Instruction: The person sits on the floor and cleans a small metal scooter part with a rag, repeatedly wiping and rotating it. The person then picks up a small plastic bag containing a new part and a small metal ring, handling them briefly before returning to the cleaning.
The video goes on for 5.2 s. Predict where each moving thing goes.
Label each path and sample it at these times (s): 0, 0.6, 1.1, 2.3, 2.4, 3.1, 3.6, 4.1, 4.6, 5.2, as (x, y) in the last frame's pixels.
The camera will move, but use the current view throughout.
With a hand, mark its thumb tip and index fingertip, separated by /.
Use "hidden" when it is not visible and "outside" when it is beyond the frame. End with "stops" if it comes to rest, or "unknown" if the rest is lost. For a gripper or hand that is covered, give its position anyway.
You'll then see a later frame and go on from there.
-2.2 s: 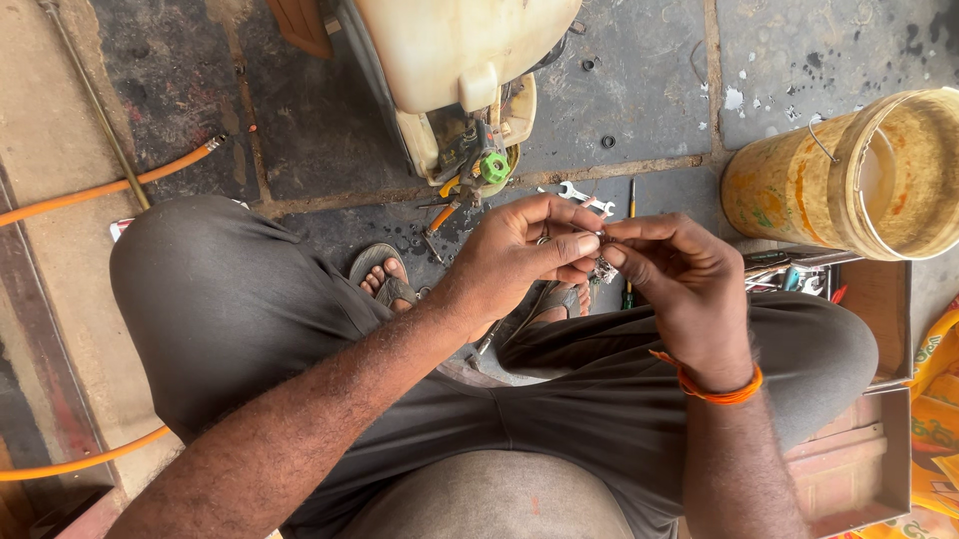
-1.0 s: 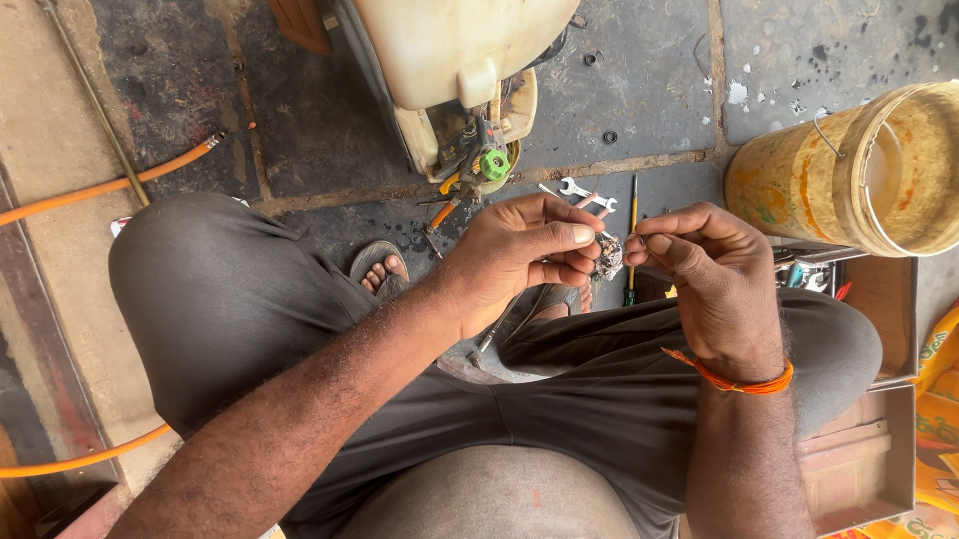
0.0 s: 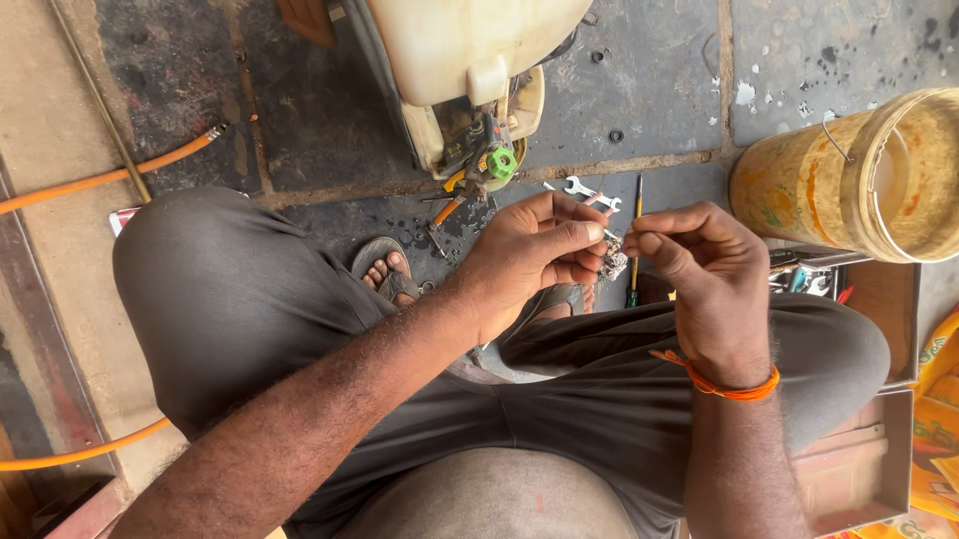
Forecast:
small metal ring part: (605, 234) (608, 233) (595, 224) (560, 241) (559, 241) (596, 228) (592, 217) (574, 198) (574, 204) (595, 231)
left hand: (593, 224)/(602, 226) (591, 228)/(601, 229) (586, 218)/(594, 224) (550, 175)/(591, 197) (547, 174)/(590, 194) (581, 219)/(607, 199) (572, 213)/(603, 198) (555, 201)/(584, 182) (561, 204)/(586, 186) (581, 230)/(603, 211)
right hand: (648, 241)/(650, 228) (655, 241)/(652, 229) (688, 231)/(684, 224) (569, 269)/(569, 236) (567, 267)/(567, 234) (586, 251)/(616, 194) (534, 280)/(543, 251) (597, 257)/(591, 231) (597, 270)/(596, 238) (592, 253)/(604, 225)

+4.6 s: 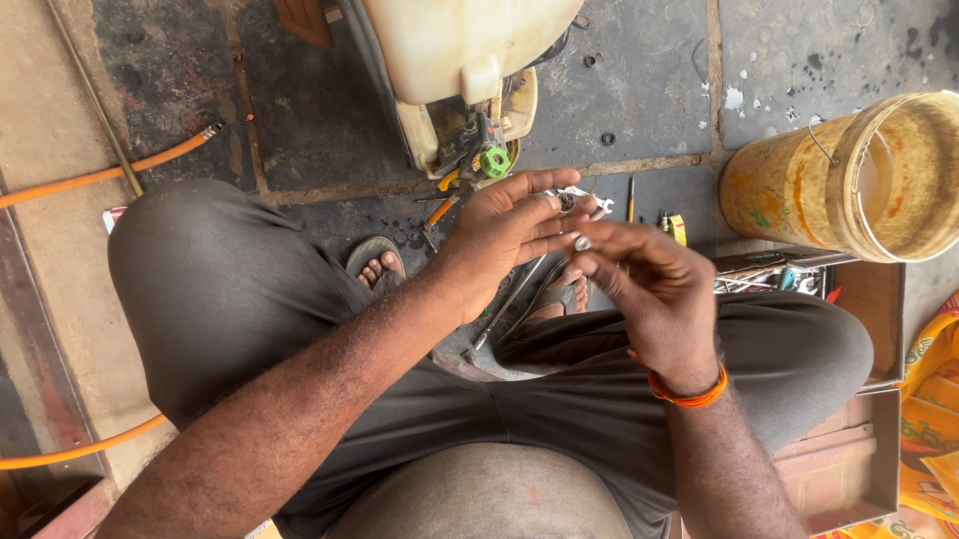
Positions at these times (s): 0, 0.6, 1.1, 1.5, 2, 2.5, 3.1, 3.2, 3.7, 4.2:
small metal ring part: (565, 201) (586, 227) (576, 235) (573, 239) (566, 213) (561, 211) (577, 225) (573, 223) (568, 224) (598, 240)
left hand: (552, 201)/(577, 183) (572, 227)/(593, 208) (570, 231)/(593, 209) (565, 237)/(593, 205) (554, 205)/(585, 194) (555, 204)/(579, 190) (570, 229)/(594, 203) (563, 226)/(588, 200) (564, 223)/(582, 196) (581, 225)/(610, 249)
right hand: (588, 264)/(586, 233) (582, 248)/(595, 220) (566, 256)/(588, 219) (566, 255)/(578, 220) (517, 286)/(531, 248) (570, 257)/(555, 239) (590, 244)/(593, 232) (579, 246)/(585, 229) (566, 245)/(574, 233) (593, 257)/(611, 252)

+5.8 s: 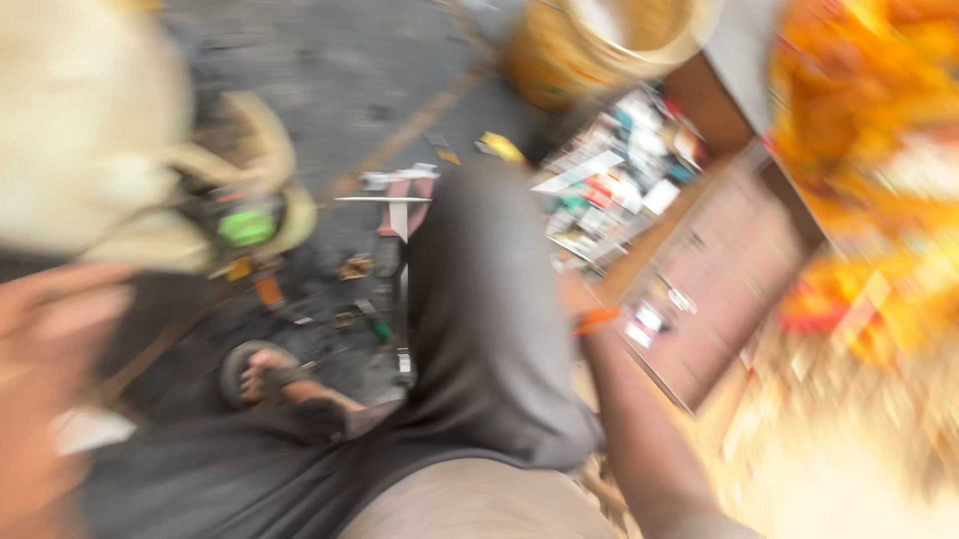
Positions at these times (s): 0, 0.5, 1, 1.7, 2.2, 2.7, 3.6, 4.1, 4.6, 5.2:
small red and white plastic parts bag: hidden hidden hidden (649, 186) (292, 237) (301, 237) (288, 254) (287, 258) (293, 264) (283, 260)
right hand: (520, 258)/(514, 243) (624, 268)/(618, 264) (637, 291)/(670, 300) (652, 199)/(662, 172) (299, 236)/(279, 208) (316, 202)/(329, 218) (311, 184)/(285, 216) (313, 181)/(286, 229) (317, 177)/(297, 228) (308, 206)/(287, 241)

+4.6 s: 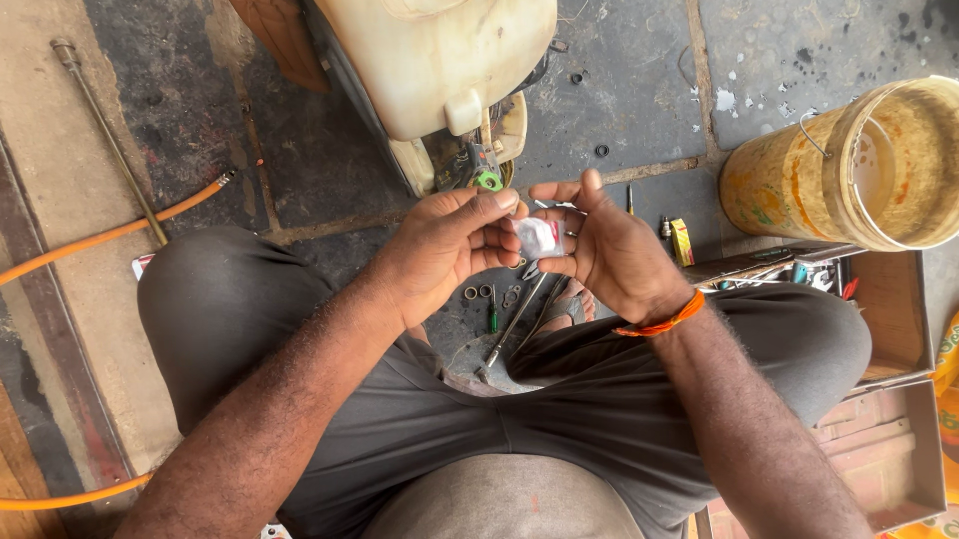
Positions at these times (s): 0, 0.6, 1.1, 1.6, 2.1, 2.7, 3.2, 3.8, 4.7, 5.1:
black rubber seal ring: hidden hidden hidden hidden hidden hidden hidden (737, 477) (737, 362) (737, 251)
left hand: (498, 193)/(518, 218) (495, 186)/(514, 212) (492, 188)/(511, 212) (501, 198)/(515, 226) (486, 184)/(501, 207) (496, 183)/(489, 191) (440, 181)/(440, 171) (429, 200)/(428, 207) (517, 232)/(516, 220) (535, 245)/(550, 266)
right hand: (595, 182)/(547, 209) (578, 199)/(532, 213) (563, 217)/(533, 208) (557, 224)/(539, 233) (556, 229)/(550, 231) (794, 138)/(766, 158) (882, 221)/(851, 229) (737, 456)/(741, 453) (874, 447)/(862, 432) (781, 275)/(762, 233)

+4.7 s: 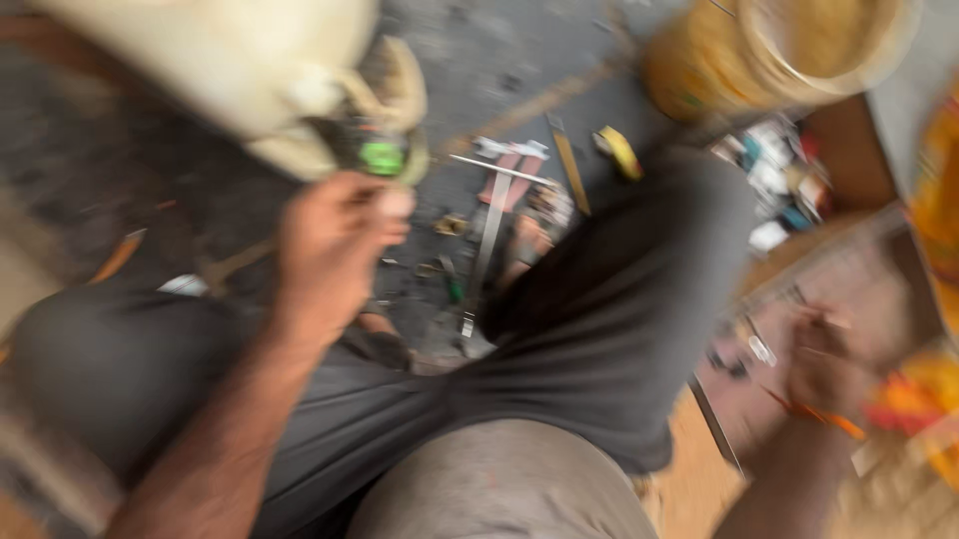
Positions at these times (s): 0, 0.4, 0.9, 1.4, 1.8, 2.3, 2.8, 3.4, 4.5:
black rubber seal ring: (681, 239) (643, 140) (476, 156) (478, 175) (467, 193) (462, 182) (475, 212) (472, 177) (472, 199)
left hand: (396, 201)/(399, 187) (399, 210)/(432, 226) (383, 199)/(419, 209) (408, 200)/(438, 215) (404, 199)/(435, 208) (419, 211)/(429, 198) (425, 240)/(418, 214) (434, 208)/(417, 196) (411, 186)/(454, 201)
right hand: (848, 303)/(834, 291) (663, 162)/(634, 122) (455, 167)/(425, 136) (442, 196)/(425, 164) (425, 224)/(410, 177) (433, 210)/(424, 182) (458, 233)/(457, 216) (450, 205)/(448, 191) (424, 230)/(417, 182)

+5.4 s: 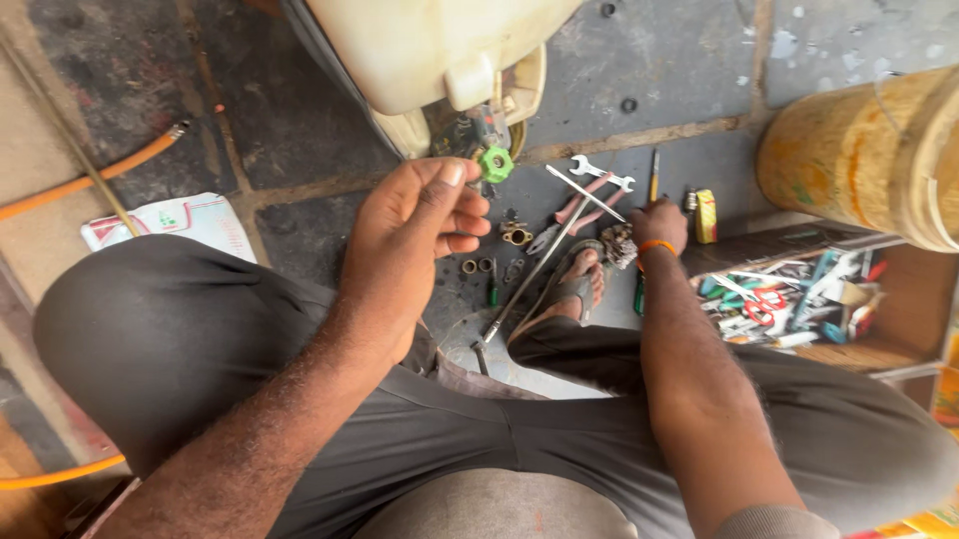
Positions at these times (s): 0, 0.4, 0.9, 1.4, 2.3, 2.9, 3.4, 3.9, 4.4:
small metal sleeve ring: hidden hidden hidden hidden (551, 248) (519, 244) (543, 231) stops
left hand: (450, 166)/(479, 177) (468, 161)/(492, 175) (464, 174)/(497, 182) (377, 220)/(435, 224) (537, 246)/(542, 239) (531, 256)/(517, 244) (538, 241)/(531, 229) (536, 226)/(530, 214) (533, 227)/(534, 223)
right hand: (624, 201)/(639, 197) (623, 183)/(642, 179) (486, 227)/(497, 217) (459, 242)/(458, 209) (543, 267)/(561, 237) (535, 278)/(535, 247) (550, 254)/(549, 225) (551, 241)/(550, 206) (552, 250)/(544, 215)

